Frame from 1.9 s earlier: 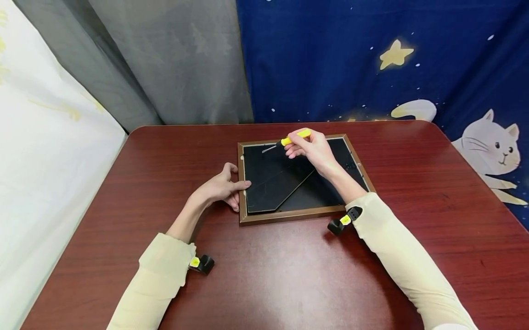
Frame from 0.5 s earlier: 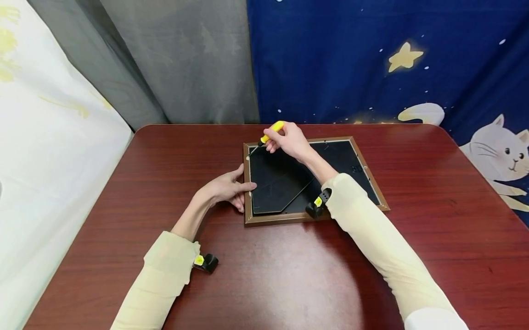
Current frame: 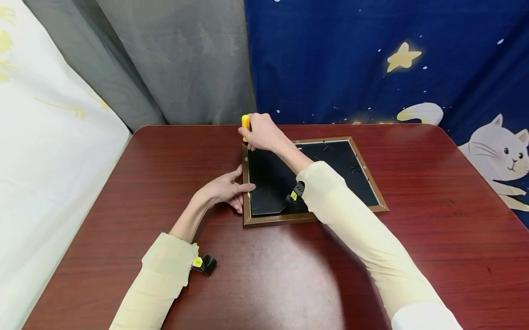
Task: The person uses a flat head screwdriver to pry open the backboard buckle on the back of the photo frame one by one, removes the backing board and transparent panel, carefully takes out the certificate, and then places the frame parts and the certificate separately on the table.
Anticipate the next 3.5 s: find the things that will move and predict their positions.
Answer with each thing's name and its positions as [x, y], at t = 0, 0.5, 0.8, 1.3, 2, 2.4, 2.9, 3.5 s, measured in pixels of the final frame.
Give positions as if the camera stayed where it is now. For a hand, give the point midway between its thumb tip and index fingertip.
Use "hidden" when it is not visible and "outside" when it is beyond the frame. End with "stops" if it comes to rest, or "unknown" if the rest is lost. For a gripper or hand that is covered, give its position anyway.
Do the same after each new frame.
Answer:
yellow-handled flat head screwdriver: [246, 134] [252, 136] [270, 129] [284, 146] [275, 156] [269, 158] [271, 130] [268, 126]
right hand: [237, 132] [242, 128] [263, 125] [275, 149] [269, 161] [263, 159] [261, 132] [261, 122]

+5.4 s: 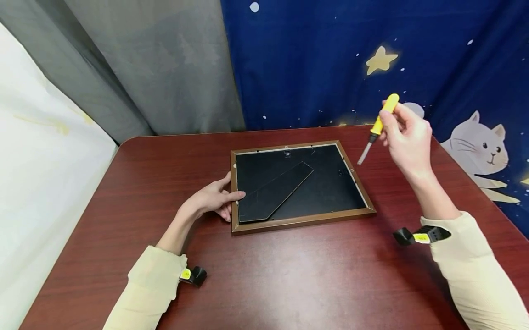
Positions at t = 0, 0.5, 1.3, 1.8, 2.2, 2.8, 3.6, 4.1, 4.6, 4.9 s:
yellow-handled flat head screwdriver: [378, 127] [399, 174] [404, 214] [403, 216] [406, 226] [409, 231] stops
right hand: [374, 110] [386, 157] [383, 199] [385, 201] [382, 210] [348, 168] [291, 176] [290, 173] [291, 168] [290, 163]

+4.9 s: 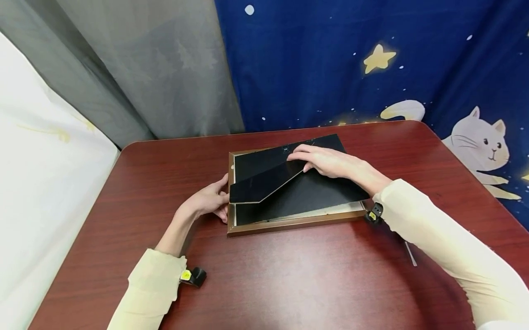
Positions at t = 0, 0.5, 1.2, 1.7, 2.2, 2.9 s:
right hand: [289, 165] [293, 170] [341, 159] stops

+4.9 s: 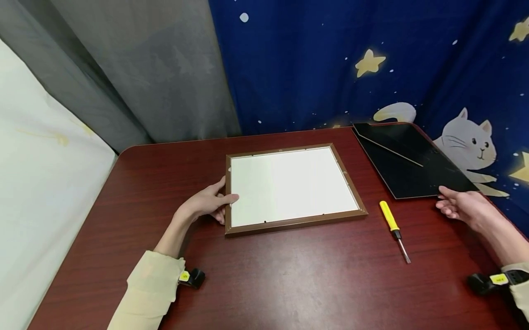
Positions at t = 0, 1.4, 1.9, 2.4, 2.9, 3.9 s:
white paper certificate: [289, 185] [289, 185] [289, 184] [288, 182] [290, 183] [311, 176]
brown wooden photo frame: [289, 187] [289, 187] [289, 187] [289, 187] [289, 187] [291, 199]
right hand: [434, 195] [327, 161] [319, 162] [315, 161] [329, 159] [345, 137]

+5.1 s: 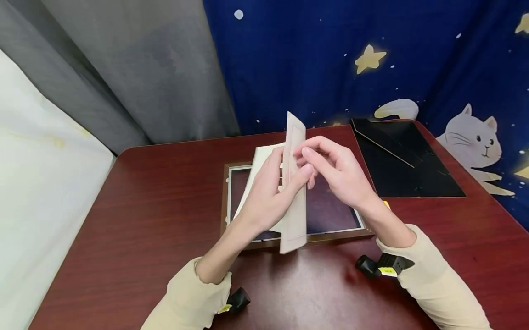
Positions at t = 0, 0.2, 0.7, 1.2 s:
white paper certificate: [289, 183] [294, 180] [280, 153] [273, 126]
left hand: [300, 159] [294, 155] [271, 148] [204, 115]
right hand: [297, 154] [298, 152] [323, 137] [335, 146]

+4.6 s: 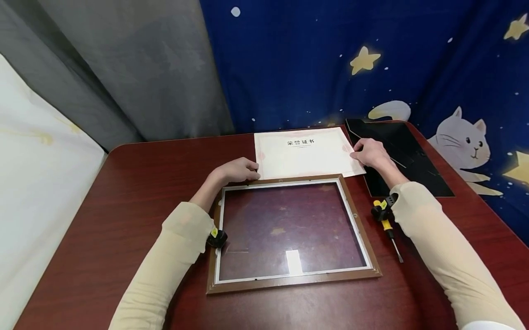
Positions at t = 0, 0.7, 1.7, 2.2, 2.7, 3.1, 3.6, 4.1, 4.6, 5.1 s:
transparent plastic panel: [287, 229] [287, 229] [286, 223] [286, 223] [287, 225] [288, 229] [288, 229] [287, 228] [272, 223] [262, 212]
left hand: [249, 177] [214, 185] [215, 185] [215, 185] [217, 199] [215, 204] [216, 203] [221, 201] [211, 199] [200, 187]
right hand: [351, 153] [338, 178] [338, 185] stops

